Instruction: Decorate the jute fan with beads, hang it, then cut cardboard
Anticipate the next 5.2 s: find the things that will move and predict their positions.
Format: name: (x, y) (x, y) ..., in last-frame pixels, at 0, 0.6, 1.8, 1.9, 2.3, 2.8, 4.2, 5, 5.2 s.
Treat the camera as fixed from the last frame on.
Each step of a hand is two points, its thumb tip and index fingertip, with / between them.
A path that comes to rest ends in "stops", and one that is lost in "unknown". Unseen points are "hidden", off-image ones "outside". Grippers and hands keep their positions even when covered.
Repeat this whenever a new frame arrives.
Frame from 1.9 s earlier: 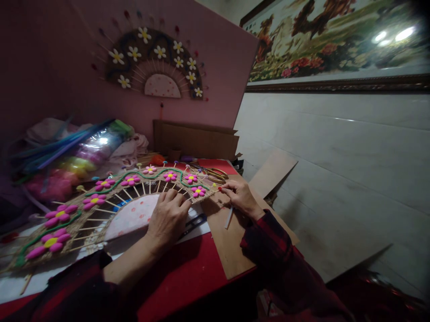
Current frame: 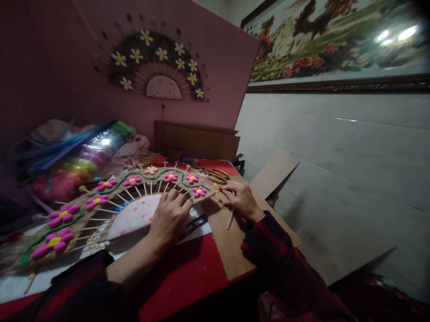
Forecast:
right hand: (223, 190)/(220, 193) (223, 190)/(220, 193) (224, 189)/(220, 190) (225, 188)/(220, 189) (227, 184)/(225, 186) (222, 187)/(224, 190) (222, 194)/(226, 189) (220, 205)/(224, 207) (224, 213)/(221, 221)

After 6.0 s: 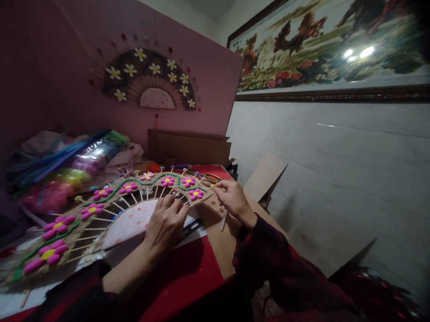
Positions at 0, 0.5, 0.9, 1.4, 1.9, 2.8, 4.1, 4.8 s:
right hand: (214, 187)/(212, 192) (215, 186)/(215, 194) (221, 192)/(226, 199) (214, 198)/(218, 197) (214, 199)/(218, 197) (218, 190)/(217, 194) (217, 189)/(220, 196) (214, 190)/(214, 198)

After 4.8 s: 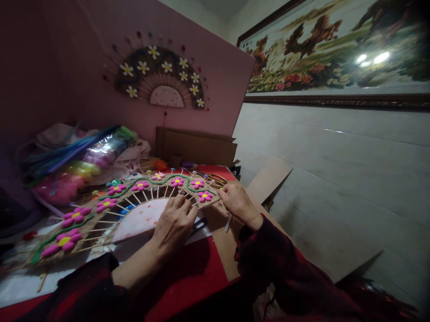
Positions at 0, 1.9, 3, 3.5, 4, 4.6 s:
left hand: (195, 211)/(194, 214) (197, 213)/(194, 217) (204, 216)/(204, 224) (211, 225)/(206, 239) (207, 224)/(210, 223) (213, 226)/(214, 228)
right hand: (221, 190)/(221, 198) (286, 317)/outside (220, 221)/(220, 226) (212, 230)/(217, 231) (222, 212)/(212, 215) (211, 222)/(206, 213)

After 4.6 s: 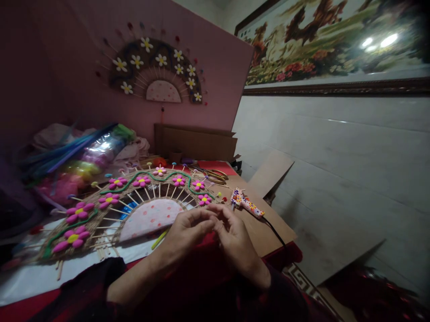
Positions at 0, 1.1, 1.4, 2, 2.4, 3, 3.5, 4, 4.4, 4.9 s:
left hand: (213, 220)/(214, 223) (208, 217)/(203, 228) (206, 217)/(202, 229) (205, 217)/(202, 229) (205, 219)/(203, 230) (205, 218)/(202, 229) (209, 234)/(217, 240) (227, 241)/(220, 248) (210, 221)/(203, 232) (181, 195)/(183, 200)
right hand: (211, 217)/(206, 208) (222, 185)/(216, 186) (210, 181)/(208, 184) (213, 177)/(212, 181) (206, 184)/(207, 186) (227, 169)/(224, 175) (203, 225)/(211, 236) (221, 244)/(213, 245) (219, 222)/(210, 245) (203, 207)/(200, 209)

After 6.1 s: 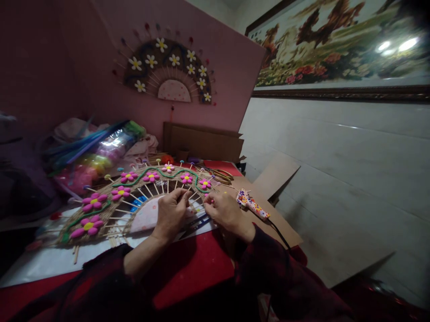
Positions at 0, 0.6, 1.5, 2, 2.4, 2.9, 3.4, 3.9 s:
left hand: (191, 192)/(192, 199) (191, 193)/(192, 199) (204, 195)/(200, 204) (198, 195)/(197, 203) (199, 190)/(197, 199) (203, 193)/(199, 200) (202, 198)/(199, 200) (203, 194)/(196, 212)
right hand: (209, 202)/(206, 205) (207, 202)/(206, 205) (199, 201)/(198, 192) (196, 209)/(199, 217) (212, 194)/(208, 199) (209, 195)/(207, 199) (211, 194)/(206, 199) (202, 204)/(202, 205)

